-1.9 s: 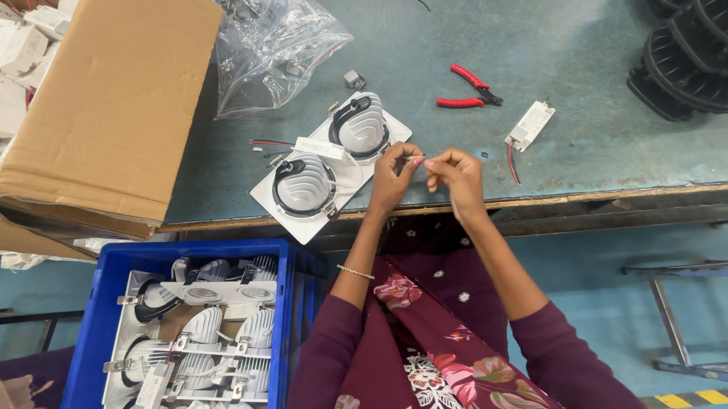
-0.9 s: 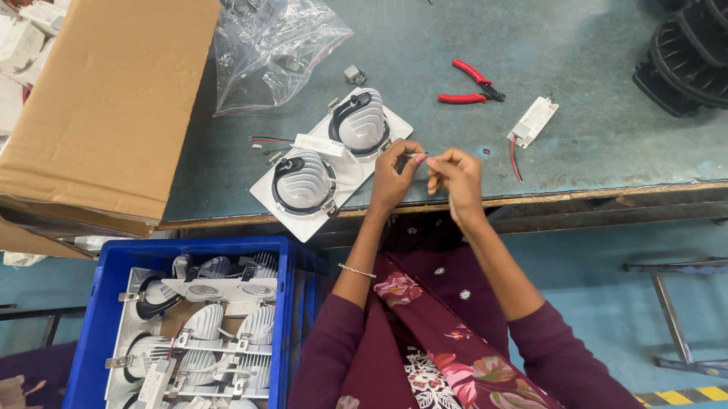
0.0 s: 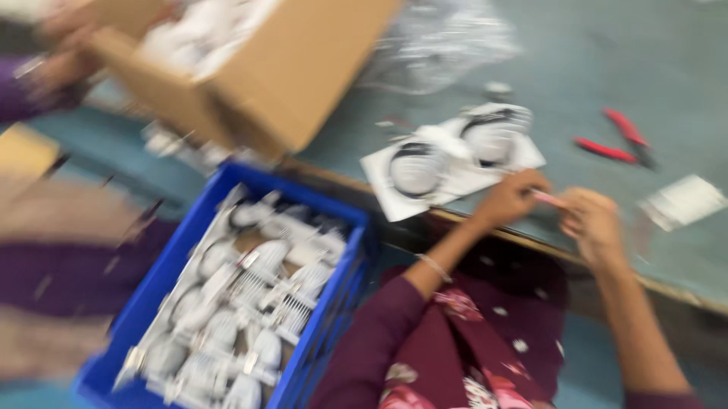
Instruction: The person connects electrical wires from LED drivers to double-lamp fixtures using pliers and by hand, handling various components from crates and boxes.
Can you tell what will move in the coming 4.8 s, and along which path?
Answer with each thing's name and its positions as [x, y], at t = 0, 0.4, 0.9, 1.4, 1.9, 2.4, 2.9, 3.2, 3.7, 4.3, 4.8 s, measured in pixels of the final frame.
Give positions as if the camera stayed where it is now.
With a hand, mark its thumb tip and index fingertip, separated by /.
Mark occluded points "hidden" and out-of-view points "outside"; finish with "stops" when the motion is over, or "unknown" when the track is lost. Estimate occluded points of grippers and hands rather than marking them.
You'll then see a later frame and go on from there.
white LED driver with red and black wires: [684, 202] [684, 202] [684, 202] [677, 209] [620, 208] [556, 217] stops
red-handled pliers: [620, 143] [620, 143] [620, 143] [620, 143] [620, 143] [620, 143] [628, 135] [656, 167] [581, 184] [568, 187] [564, 186]
left hand: [541, 196]/[547, 189] [553, 198]/[553, 192] [550, 198]/[554, 190] [546, 196]/[544, 194] [547, 197]/[545, 195] [537, 211]/[534, 209] [536, 207]/[533, 202] stops
right hand: [568, 200]/[564, 211] [571, 206]/[578, 206] [568, 208]/[568, 214] [703, 225]/[667, 195] [608, 218]/[627, 192] [575, 182]/[615, 128] [609, 153]/[635, 106] [670, 137]/[674, 138] [614, 168]/[600, 167] [578, 174]/[576, 171] [571, 173]/[572, 168]

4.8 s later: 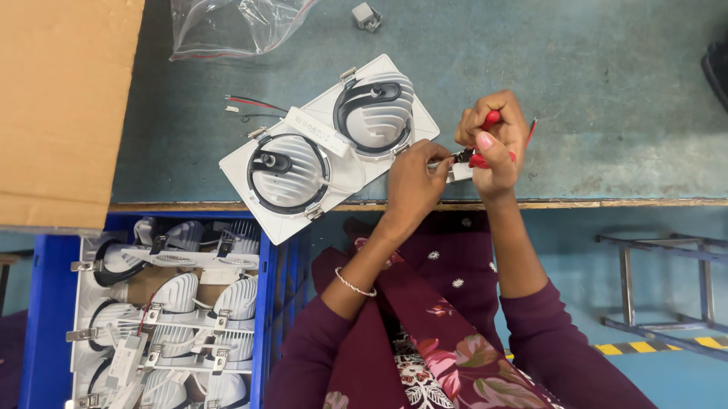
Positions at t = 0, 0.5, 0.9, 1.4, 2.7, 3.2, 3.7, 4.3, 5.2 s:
red-handled pliers: [478, 145] [483, 143] [485, 143] [505, 147] [496, 143] [501, 144] [497, 140] [493, 138] [511, 136]
left hand: [451, 159]/[448, 157] [449, 158]/[446, 149] [446, 153]/[445, 150] [449, 156]/[447, 151] [454, 164]/[456, 156] [460, 162]/[459, 157] [458, 165]/[453, 158] [450, 154]/[445, 150] [459, 149]/[460, 142]
right hand: [483, 136]/[483, 120] [489, 127]/[489, 112] [489, 123]/[490, 108] [535, 122]/[532, 106] [512, 118]/[508, 106] [515, 114]/[511, 103] [512, 113]/[509, 104] [503, 105]/[504, 95] [513, 105]/[514, 96]

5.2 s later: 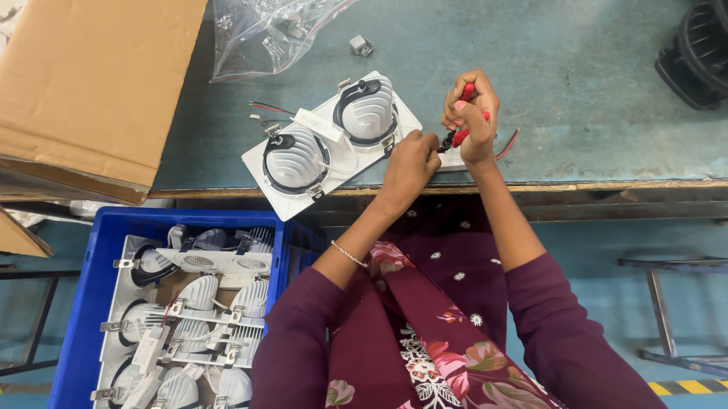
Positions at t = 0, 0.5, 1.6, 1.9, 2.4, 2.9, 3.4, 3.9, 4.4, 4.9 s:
red-handled pliers: [462, 125] [463, 126] [464, 124] [464, 124] [455, 123] [451, 122] [454, 123] [457, 123] [458, 120] [486, 88]
right hand: [460, 102]/[460, 95] [462, 101]/[462, 96] [469, 102]/[470, 95] [468, 102]/[468, 95] [452, 105]/[452, 98] [444, 110]/[445, 100] [449, 109]/[449, 99] [454, 104]/[454, 97] [454, 104]/[455, 95] [465, 97]/[466, 76]

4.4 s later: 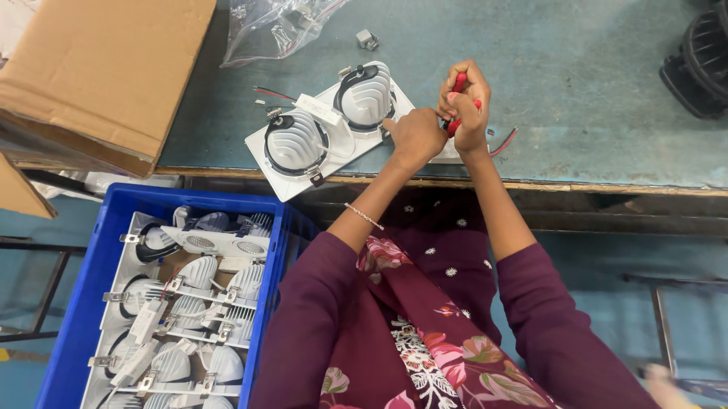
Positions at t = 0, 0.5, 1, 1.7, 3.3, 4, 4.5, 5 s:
red-handled pliers: [456, 110] [484, 80] [524, 114] stops
small gray terminal cover: [365, 38] [365, 38] [365, 38] [365, 38] [446, 146] [446, 153] hidden hidden
left hand: [440, 133]/[432, 129] [432, 142]/[427, 142] [428, 148]/[427, 142] [419, 144]/[416, 143] [424, 147]/[422, 144] [426, 145]/[424, 140] [430, 151]/[424, 132] [436, 162]/[429, 144]
right hand: [452, 94]/[454, 86] [464, 88]/[466, 67] [456, 134]/[464, 108] [382, 58]/[387, 37] [442, 152]/[440, 136] [445, 155]/[444, 140] [438, 156]/[433, 139] [437, 165]/[445, 145]

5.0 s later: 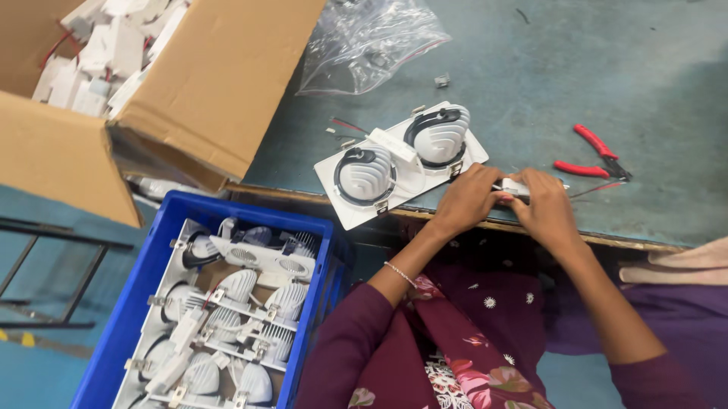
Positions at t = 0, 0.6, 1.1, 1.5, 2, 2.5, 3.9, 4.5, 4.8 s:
white double-lamp fixture: [402, 161] [402, 161] [402, 161] [402, 161] [402, 161] [402, 161] [383, 160] [382, 127] [344, 196]
white LED driver with red and black wires: [518, 190] [520, 190] [520, 188] [520, 186] [466, 120] [419, 147] [381, 129] [386, 69] [306, 122]
left hand: [509, 196]/[503, 178] [504, 197]/[505, 179] [500, 191]/[502, 177] [510, 193]/[508, 175] [452, 159]/[457, 143] [448, 163]/[419, 157] [417, 192]/[418, 156] [395, 135]/[395, 121] [343, 200]/[304, 171]
right hand: [506, 198]/[516, 180] [509, 203]/[519, 182] [513, 197]/[518, 178] [511, 200]/[526, 172] [561, 186]/[580, 169] [540, 187]/[543, 180] [452, 167]/[467, 154] [514, 124]/[510, 128] [511, 123]/[505, 136]

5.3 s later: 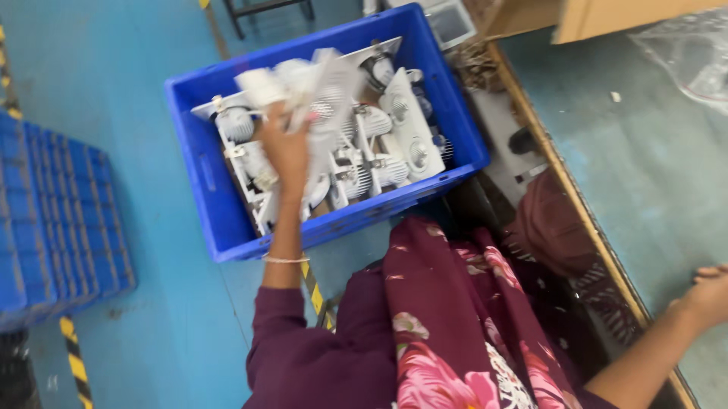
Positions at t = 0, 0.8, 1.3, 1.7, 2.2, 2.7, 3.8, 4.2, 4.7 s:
white double-lamp fixture: [313, 119] [369, 113] [373, 122] hidden hidden hidden hidden hidden hidden
left hand: [316, 116]/[289, 101] [349, 98]/[338, 107] [364, 98]/[359, 96] unknown

